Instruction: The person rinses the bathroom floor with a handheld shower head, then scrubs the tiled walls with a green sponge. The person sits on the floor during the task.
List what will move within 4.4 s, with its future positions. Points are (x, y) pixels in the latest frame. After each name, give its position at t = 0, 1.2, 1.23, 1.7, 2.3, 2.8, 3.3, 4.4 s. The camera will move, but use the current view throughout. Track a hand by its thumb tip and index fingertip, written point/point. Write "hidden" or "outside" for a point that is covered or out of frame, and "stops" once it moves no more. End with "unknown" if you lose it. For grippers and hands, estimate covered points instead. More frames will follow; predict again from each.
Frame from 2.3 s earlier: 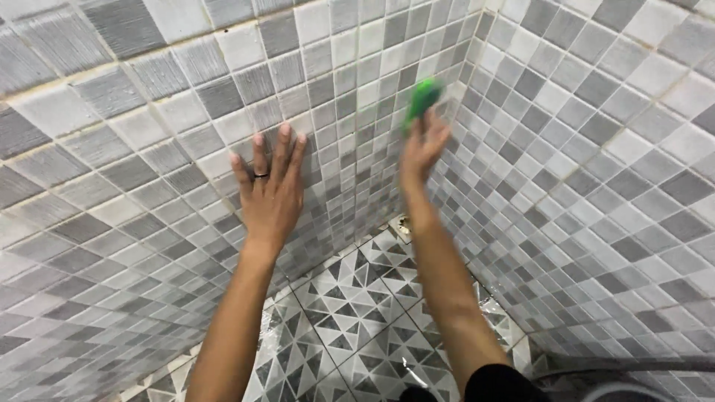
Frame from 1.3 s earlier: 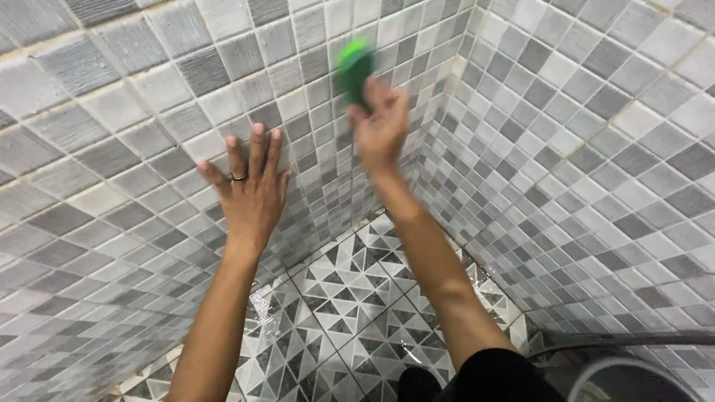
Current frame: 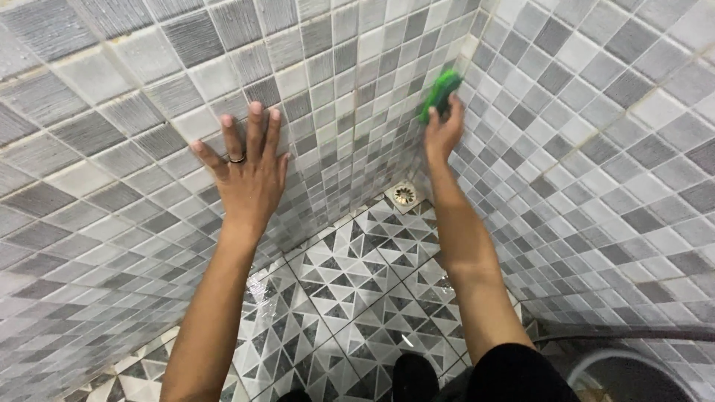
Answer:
green scrub brush: (440, 95) (363, 141) (366, 139) (412, 129) (416, 132) (355, 127) (412, 124) (316, 156)
left hand: (283, 152)/(279, 108) (283, 156)/(282, 110) (282, 156)/(282, 110) (281, 154)/(280, 110) (279, 160)/(283, 112) (277, 159)/(288, 112) (279, 161)/(293, 114) (281, 159)/(298, 116)
right hand: (430, 108)/(450, 94) (364, 156)/(373, 137) (369, 152)/(378, 134) (399, 141)/(418, 131) (405, 140)/(425, 134) (388, 130)/(373, 118) (400, 135)/(420, 125) (320, 167)/(321, 156)

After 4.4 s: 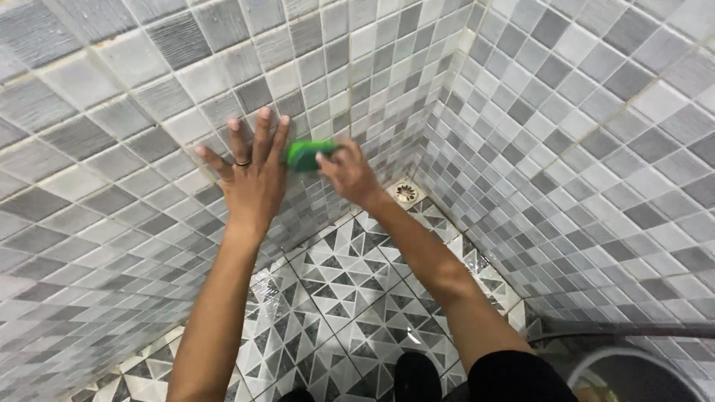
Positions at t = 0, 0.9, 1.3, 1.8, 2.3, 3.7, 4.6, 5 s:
green scrub brush: (312, 156) (403, 81) outside outside (376, 67) (405, 114) (423, 131) (381, 172)
left hand: (275, 160)/(290, 117) (233, 123)/(226, 72) (253, 133)/(227, 84) (255, 132)/(235, 90) (248, 134)/(234, 89) (238, 142)/(215, 108) (319, 92)/(330, 56) (304, 144)/(316, 126)
right hand: (316, 168)/(316, 156) (393, 100)/(411, 82) outside outside (372, 91)/(383, 77) (397, 129)/(412, 118) (413, 139)/(437, 132) (377, 176)/(382, 167)

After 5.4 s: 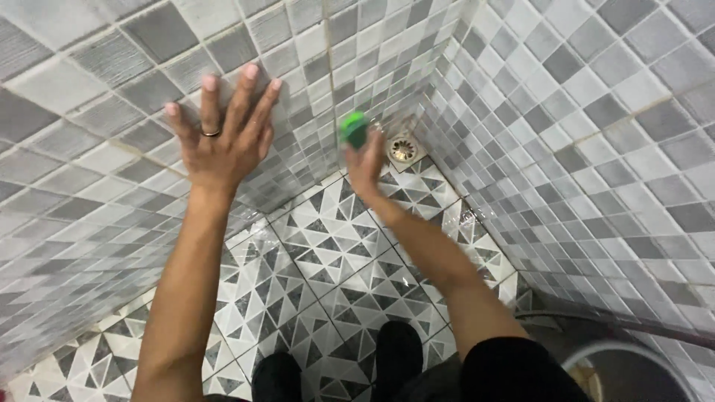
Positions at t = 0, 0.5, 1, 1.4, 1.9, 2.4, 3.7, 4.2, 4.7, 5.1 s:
green scrub brush: (355, 131) (416, 104) (383, 136) (396, 132) (403, 129) (351, 163) (402, 127) (354, 158) (380, 104) (423, 72)
right hand: (347, 138)/(365, 126) (403, 115)/(421, 103) (401, 136)/(396, 130) (412, 134)/(410, 127) (397, 139)/(412, 129) (361, 162)/(356, 161) (402, 132)/(413, 125) (342, 170)/(358, 163) (360, 115)/(384, 105) (409, 80)/(435, 77)

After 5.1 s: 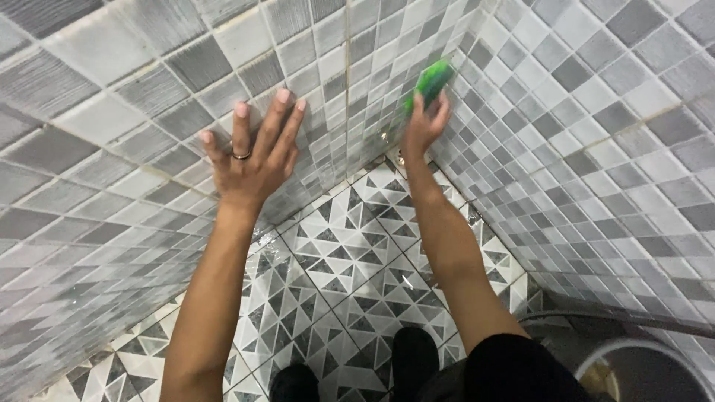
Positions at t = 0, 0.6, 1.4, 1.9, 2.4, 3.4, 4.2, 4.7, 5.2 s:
green scrub brush: (430, 85) (409, 72) outside (253, 30) outside (213, 154) (200, 170) outside (351, 64)
left hand: (290, 131)/(308, 98) (223, 116)/(230, 68) (207, 99)/(175, 39) (161, 101)/(72, 50) (56, 142)/outside outside outside (13, 181)/outside outside
right hand: (416, 93)/(442, 89) (389, 90)/(421, 68) outside (242, 64)/(287, 15) outside (229, 161)/(226, 149) (218, 181)/(202, 161) (243, 18)/outside (349, 82)/(371, 58)

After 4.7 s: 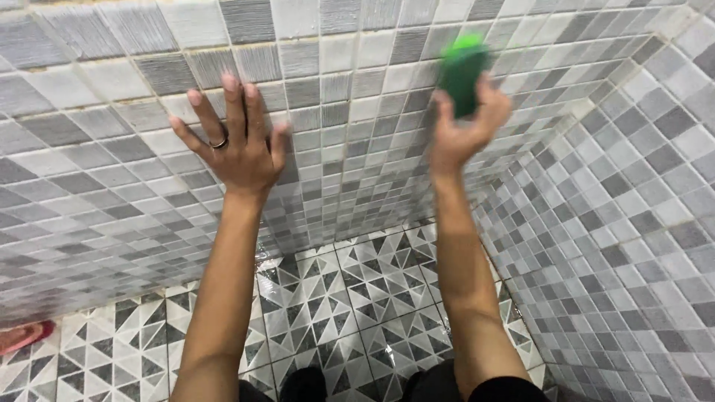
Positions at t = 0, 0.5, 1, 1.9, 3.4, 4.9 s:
green scrub brush: (463, 76) (465, 133) (507, 72) (527, 70) (416, 115) (358, 140)
left hand: (286, 125)/(251, 89) (258, 127)/(241, 91) (273, 134)/(228, 97) (296, 136)/(266, 98) (290, 153)/(277, 114) (297, 174)/(268, 145)
right hand: (438, 88)/(479, 78) (458, 144)/(482, 133) (480, 80)/(527, 72) (505, 81)/(541, 74) (400, 130)/(430, 116) (356, 154)/(377, 138)

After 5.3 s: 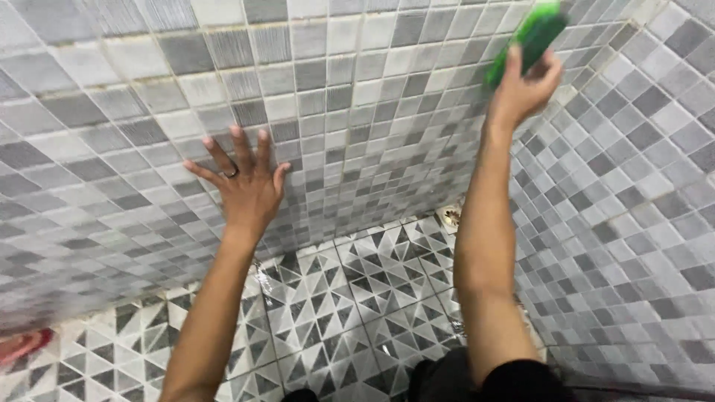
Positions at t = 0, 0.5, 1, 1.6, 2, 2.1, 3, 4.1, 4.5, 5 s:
green scrub brush: (530, 42) (336, 136) (481, 83) (482, 114) (358, 115) (329, 170) (379, 170) (463, 106) (374, 163) (334, 133)
left hand: (294, 161)/(264, 133) (289, 161)/(272, 129) (290, 159)/(268, 127) (291, 166)/(267, 133) (291, 167)/(263, 139) (289, 168)/(266, 136) (290, 169)/(267, 139) (281, 171)/(252, 139) (279, 173)/(253, 141) (286, 175)/(249, 149)
right hand: (516, 48)/(542, 50) (335, 156)/(350, 129) (460, 86)/(492, 90) (468, 120)/(506, 120) (357, 134)/(375, 116) (328, 185)/(322, 172) (370, 186)/(373, 163) (449, 112)/(490, 99) (365, 172)/(367, 155) (327, 150)/(345, 127)

